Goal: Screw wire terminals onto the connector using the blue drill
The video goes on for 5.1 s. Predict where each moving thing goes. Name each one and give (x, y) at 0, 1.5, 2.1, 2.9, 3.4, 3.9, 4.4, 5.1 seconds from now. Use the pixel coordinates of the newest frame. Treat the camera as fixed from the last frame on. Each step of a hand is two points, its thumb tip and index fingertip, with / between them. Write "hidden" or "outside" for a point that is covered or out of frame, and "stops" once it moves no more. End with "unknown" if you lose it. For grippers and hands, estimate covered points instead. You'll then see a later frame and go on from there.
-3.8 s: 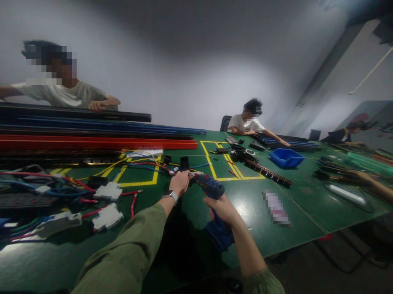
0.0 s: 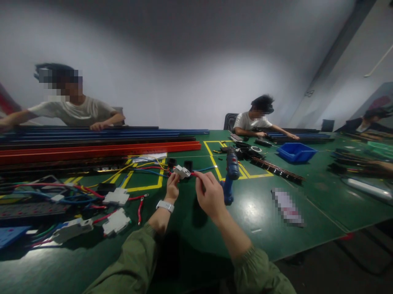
blue cordless drill: (231, 171) (231, 171) (231, 171) (236, 180) (233, 198) (225, 194) stops
white connector with colored wires: (182, 172) (187, 174) (190, 179) stops
left hand: (178, 173)/(181, 176) (189, 177)/(186, 178) (192, 181)/(188, 181) stops
right hand: (199, 183)/(195, 172) (207, 181)/(216, 169) (235, 190)/(240, 180) (226, 180)/(226, 181) (222, 206)/(223, 207) (218, 204)/(218, 202) (216, 205)/(218, 206) (216, 205)/(218, 205)

